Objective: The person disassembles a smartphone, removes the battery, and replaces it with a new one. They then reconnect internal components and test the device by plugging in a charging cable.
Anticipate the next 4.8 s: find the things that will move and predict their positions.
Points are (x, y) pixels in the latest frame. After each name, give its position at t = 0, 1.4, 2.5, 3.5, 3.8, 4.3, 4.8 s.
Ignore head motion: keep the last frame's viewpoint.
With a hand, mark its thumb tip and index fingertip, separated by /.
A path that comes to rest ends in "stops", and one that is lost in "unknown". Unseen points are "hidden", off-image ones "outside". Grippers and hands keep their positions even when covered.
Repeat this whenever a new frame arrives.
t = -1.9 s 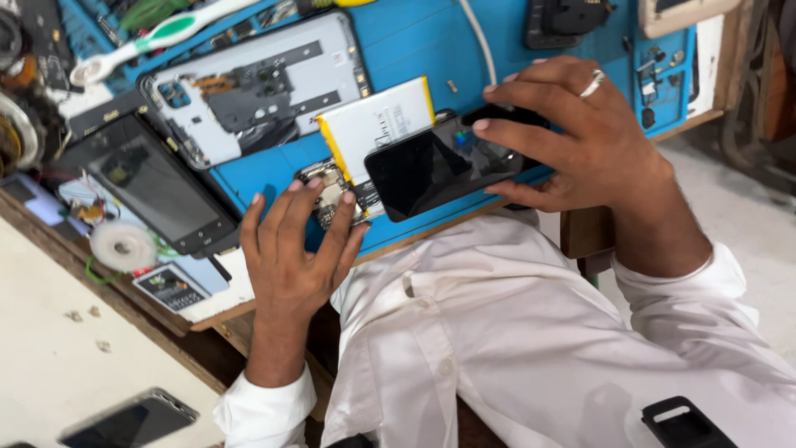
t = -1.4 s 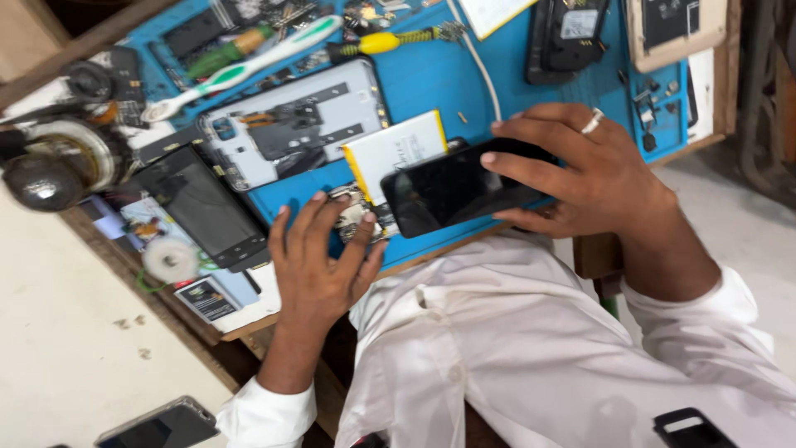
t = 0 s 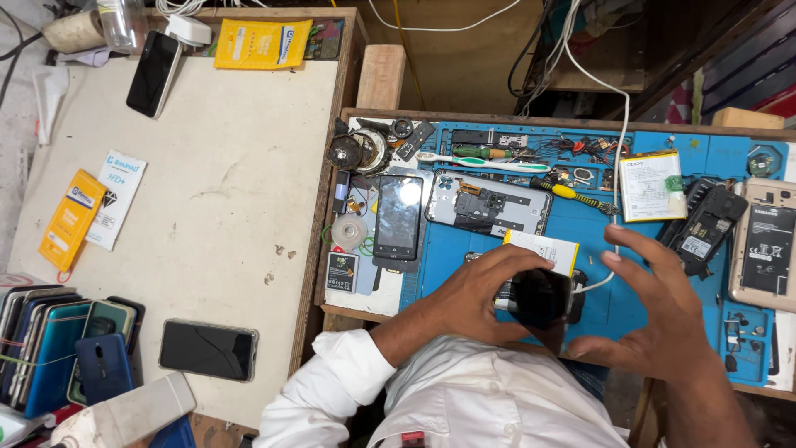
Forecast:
phone display panel: (542, 302) (495, 279) (507, 284) (508, 282) (511, 279) (511, 278) (495, 280)
small charging port circuit board: (566, 295) hidden (536, 274) (539, 277) (542, 278) (545, 274) (547, 274)
left hand: (529, 331)/(548, 264) (517, 323)/(519, 237) (524, 328)/(532, 240) (530, 327)/(537, 238) (531, 325)/(533, 231) (526, 325)/(540, 232) (534, 314)/(537, 238)
right hand: (570, 351)/(607, 256) (545, 312)/(554, 252) (531, 305)/(543, 247) (530, 308)/(539, 247) (532, 310)/(538, 248) (530, 303)/(545, 244) (535, 303)/(548, 243)

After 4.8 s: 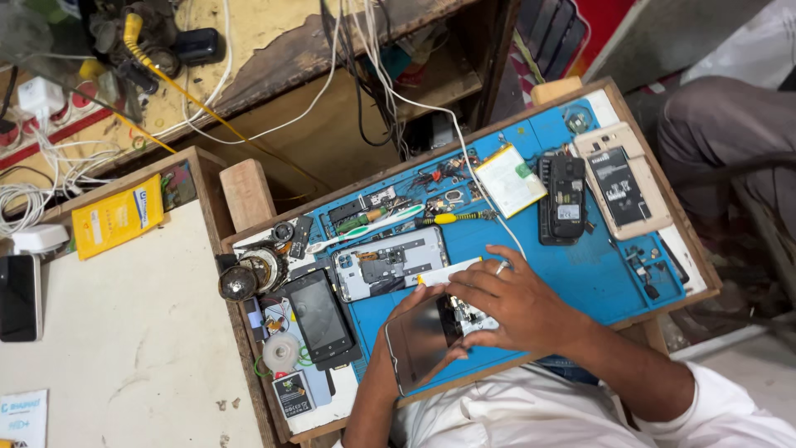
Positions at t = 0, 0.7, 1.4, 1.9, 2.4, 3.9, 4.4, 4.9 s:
phone display panel: (420, 342) (407, 358) (449, 364) (455, 360) (458, 361) (454, 361) (449, 356) (384, 380)
small charging port circuit board: (461, 314) (457, 325) (464, 320) (467, 324) (467, 320) (471, 315) (467, 318) (419, 332)
white charging cable: (479, 187) (479, 187) (498, 224) (496, 222) (494, 221) (497, 220) (495, 224) (507, 275)
left hand: (470, 354)/(435, 288) (461, 372)/(449, 336) (477, 373)/(447, 300) (476, 371)/(451, 301) (477, 373)/(454, 302) (479, 371)/(450, 297) (479, 365)/(446, 294) (442, 381)/(385, 316)
right hand: (465, 344)/(448, 286) (474, 347)/(470, 313) (489, 333)/(476, 321) (485, 330)/(478, 320) (485, 329)/(479, 320) (489, 323)/(487, 318) (493, 323)/(496, 312) (506, 313)/(519, 298)

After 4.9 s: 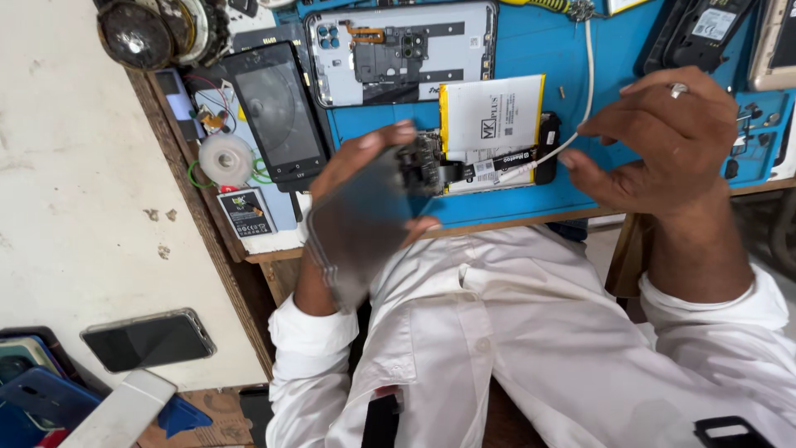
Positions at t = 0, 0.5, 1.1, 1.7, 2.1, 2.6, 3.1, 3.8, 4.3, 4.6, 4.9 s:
phone display panel: (367, 227) (347, 261) (365, 268) (338, 228) (344, 207) (332, 172) (339, 171) (391, 205) (396, 198) (388, 184) (396, 189)
small charging port circuit board: (429, 162) (405, 203) (415, 207) (405, 184) (414, 173) (411, 163) (410, 164) (459, 164) (479, 150) (465, 139) (476, 150)
left hand: (446, 228)/(380, 134) (415, 264)/(359, 201) (427, 256)/(379, 203) (422, 238)/(328, 152) (426, 221)/(325, 134) (419, 186)/(323, 109) (410, 179)/(327, 110) (473, 216)/(350, 112) (468, 227)/(328, 88) (433, 233)/(383, 135) (412, 269)/(357, 115)
right hand: (561, 145)/(589, 124) (466, 171)/(451, 164) (459, 176)/(440, 166) (473, 161)/(454, 159) (440, 180)/(437, 162) (436, 182)/(435, 166) (448, 180)/(449, 165) (458, 183)/(479, 145) (475, 165)/(482, 135) (456, 208)/(447, 117) (463, 206)/(444, 122)

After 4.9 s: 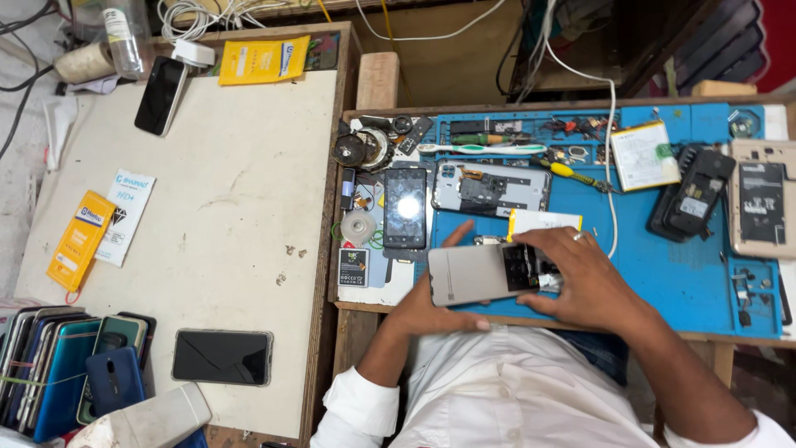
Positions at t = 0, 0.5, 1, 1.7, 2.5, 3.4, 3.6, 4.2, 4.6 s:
phone display panel: (483, 273) (492, 265) (492, 262) (507, 253) (476, 259) stops
small charging port circuit board: (537, 264) (541, 259) (540, 258) (543, 249) (530, 249) stops
left hand: (484, 330)/(467, 228) (472, 292)/(453, 229) (480, 293)/(458, 234) (509, 264)/(507, 238) (520, 261)/(523, 244) (518, 249)/(516, 243) stops
right hand: (524, 306)/(519, 241) (528, 295)/(525, 238) (529, 293)/(526, 237) (531, 287)/(532, 232) (529, 266)/(541, 238) (527, 268)/(529, 235) stops

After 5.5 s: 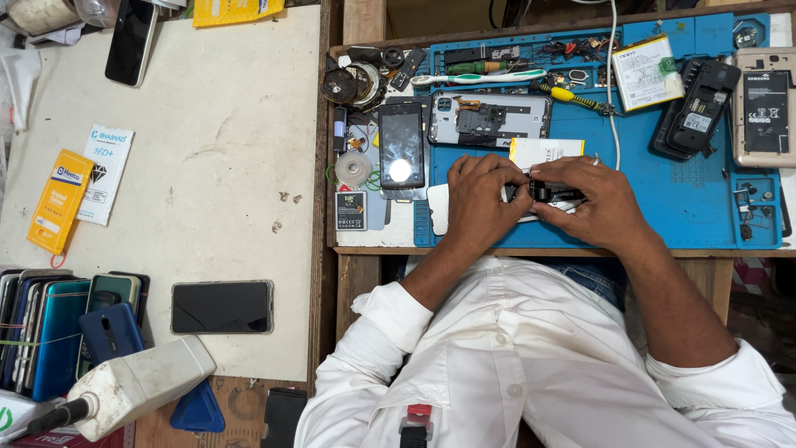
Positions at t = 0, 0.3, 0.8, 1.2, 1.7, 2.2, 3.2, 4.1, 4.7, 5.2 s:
phone display panel: (480, 203) (479, 203) (481, 205) (493, 204) (493, 210) (496, 209) (495, 210) (495, 212) (497, 212) (486, 214)
small charging port circuit board: (534, 190) (533, 191) (537, 190) (535, 191) (530, 182) (538, 188) (569, 212) (569, 212) (570, 213) (578, 215)
white charging cable: (609, 100) (609, 100) (609, 100) (609, 100) (609, 100) (609, 100) (612, 160) (611, 162) (613, 161) (618, 160)
left hand: (526, 192)/(522, 188) (525, 193)/(522, 189) (529, 201)/(524, 178) (502, 241)/(508, 177) (496, 239)/(506, 189) (496, 243)/(509, 192) (496, 243)/(510, 193) (496, 246)/(509, 197) (496, 247)/(509, 198) (485, 250)/(497, 191)
right hand: (533, 211)/(536, 173) (534, 211)/(537, 175) (536, 212)/(541, 173) (539, 214)/(543, 181) (544, 195)/(543, 172) (548, 190)/(547, 174) (583, 198)/(590, 205) (583, 197)/(590, 205) (585, 199)/(589, 204) (596, 203)/(595, 206)

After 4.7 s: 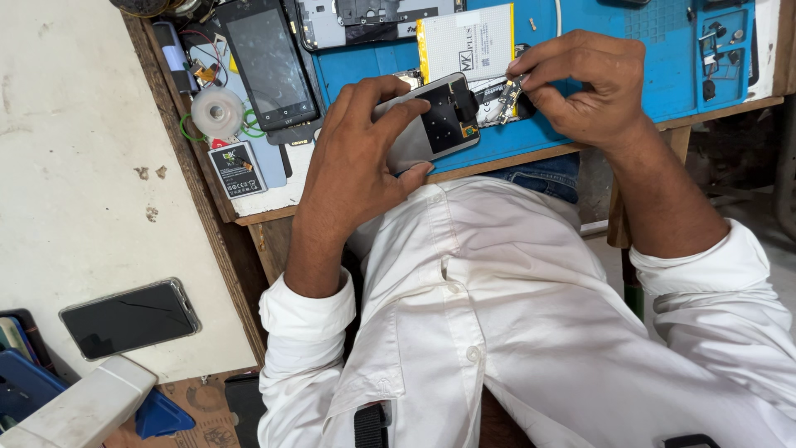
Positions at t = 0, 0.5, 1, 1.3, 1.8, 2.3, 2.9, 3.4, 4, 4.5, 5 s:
phone display panel: (413, 127) (398, 136) (355, 172) (337, 175) (337, 169) (307, 147) (317, 171) (326, 169) (329, 174) (337, 170) (341, 168)
small charging port circuit board: (509, 100) (519, 102) (523, 83) (520, 71) hidden hidden hidden hidden hidden hidden hidden
white charging cable: (558, 17) (566, 17) (519, 102) (517, 98) (475, 57) stops
left hand: (423, 172)/(424, 105) (408, 182)/(403, 101) (372, 214)/(360, 138) (357, 213)/(342, 144) (360, 207)/(337, 140) (339, 184)/(307, 116) (347, 206)/(320, 134) (351, 201)/(329, 130) (351, 203)/(351, 119) (357, 203)/(356, 113) (361, 204)/(361, 113)
right hand: (525, 75)/(532, 82) (539, 80)/(538, 87) (544, 58)/(548, 63) (565, 35)/(553, 41) (429, 143)/(410, 112) (432, 106)/(417, 95) (418, 103)/(402, 107) (412, 103)/(405, 99) (398, 109)/(401, 90) (395, 109)/(402, 101) (407, 102)/(413, 96)

